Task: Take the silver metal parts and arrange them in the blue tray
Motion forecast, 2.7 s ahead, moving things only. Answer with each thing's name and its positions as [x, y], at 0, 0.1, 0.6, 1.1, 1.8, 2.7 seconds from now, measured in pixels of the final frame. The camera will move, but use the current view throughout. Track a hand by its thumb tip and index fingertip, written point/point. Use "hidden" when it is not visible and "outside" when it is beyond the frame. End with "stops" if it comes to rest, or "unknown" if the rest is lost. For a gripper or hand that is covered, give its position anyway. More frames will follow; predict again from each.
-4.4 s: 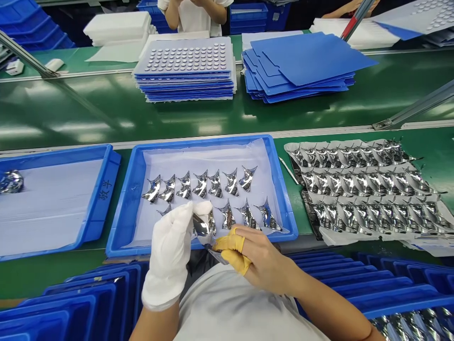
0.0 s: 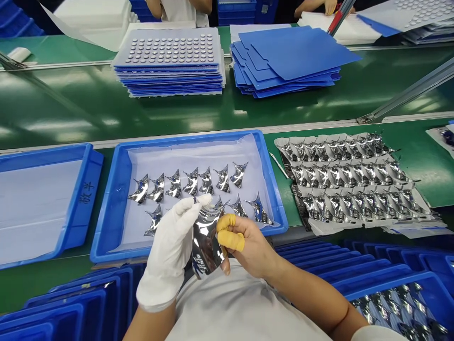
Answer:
shiny silver metal part: [207, 237] [207, 237] [201, 231] [194, 223] [198, 224] [196, 217]
left hand: [202, 205]/[205, 197] [203, 205]/[205, 197] [189, 203]/[197, 203] [186, 210]/[195, 201] [190, 210]/[193, 207] [183, 212]/[187, 206]
right hand: [215, 236]/[220, 239] [216, 235]/[221, 239] [207, 241]/[211, 241] [210, 236]/[202, 242] [214, 239]/[214, 244] [244, 166]/[250, 163]

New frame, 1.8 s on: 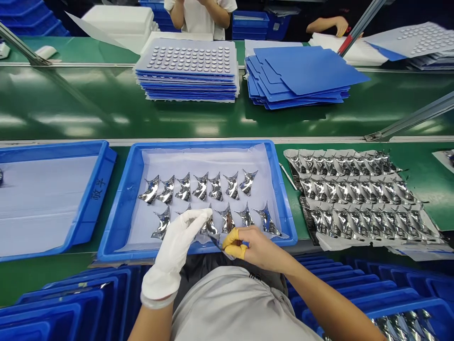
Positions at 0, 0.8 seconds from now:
right hand: [226, 247]/[226, 252] [253, 175]/[259, 172]

